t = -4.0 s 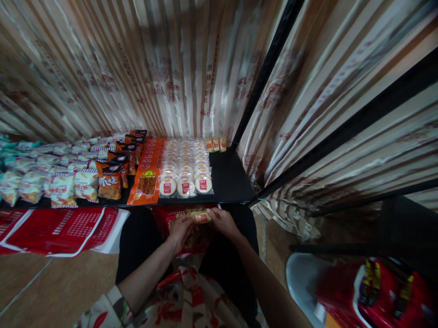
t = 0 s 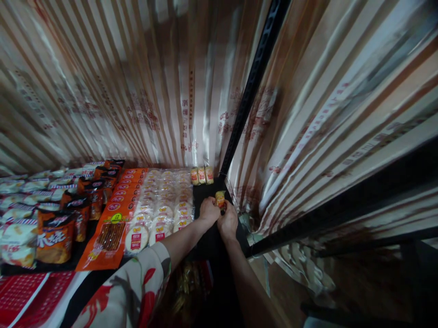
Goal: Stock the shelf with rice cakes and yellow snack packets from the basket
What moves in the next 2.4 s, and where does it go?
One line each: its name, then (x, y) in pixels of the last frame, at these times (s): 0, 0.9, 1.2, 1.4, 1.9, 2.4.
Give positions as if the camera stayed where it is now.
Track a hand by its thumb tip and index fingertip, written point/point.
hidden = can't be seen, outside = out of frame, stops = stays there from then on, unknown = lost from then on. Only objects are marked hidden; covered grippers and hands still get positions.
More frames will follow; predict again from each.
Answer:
small yellow snack packet: (220, 199) (221, 183) (222, 179) (220, 177) (219, 174) (217, 174)
left hand: (216, 206)/(218, 203) (220, 193)/(222, 187) (221, 188)/(223, 183) (219, 186)/(221, 182) (216, 187)/(218, 183) (215, 188)/(218, 184)
right hand: (221, 210)/(224, 200) (221, 191)/(223, 187) (221, 187)/(223, 183) (221, 185)/(221, 181) (219, 182)/(221, 178) (218, 184)/(218, 177)

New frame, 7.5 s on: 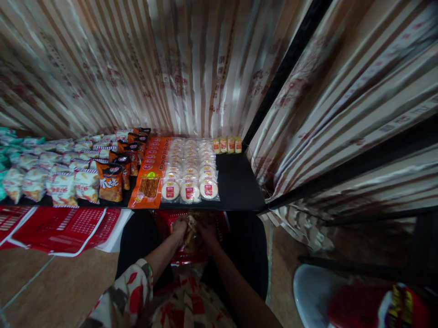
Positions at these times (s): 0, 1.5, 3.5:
small yellow snack packet: (192, 223) (201, 221) (227, 203)
right hand: (197, 222)/(194, 226) (210, 225)/(210, 219) (233, 207)/(240, 199)

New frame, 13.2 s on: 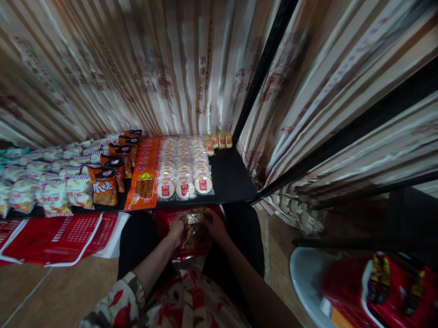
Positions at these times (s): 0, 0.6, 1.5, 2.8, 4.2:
small yellow snack packet: (195, 218) (201, 217) (208, 214) (209, 211) (227, 190)
left hand: (189, 219)/(189, 214) (194, 220)/(194, 214) (204, 223)/(203, 214) (202, 220)/(205, 211) (222, 189)/(228, 177)

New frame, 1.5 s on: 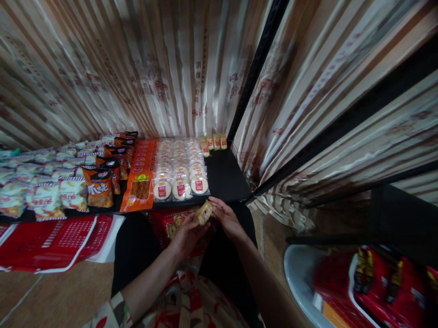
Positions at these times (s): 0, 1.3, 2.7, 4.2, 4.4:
small yellow snack packet: (204, 213) (205, 210) (222, 190) (221, 153) (221, 150)
left hand: (200, 222)/(199, 213) (198, 219)/(201, 210) (217, 189)/(223, 177) unknown
right hand: (212, 208)/(209, 199) (216, 206)/(214, 203) (222, 197)/(224, 190) (224, 161)/(223, 157) (224, 157)/(222, 154)

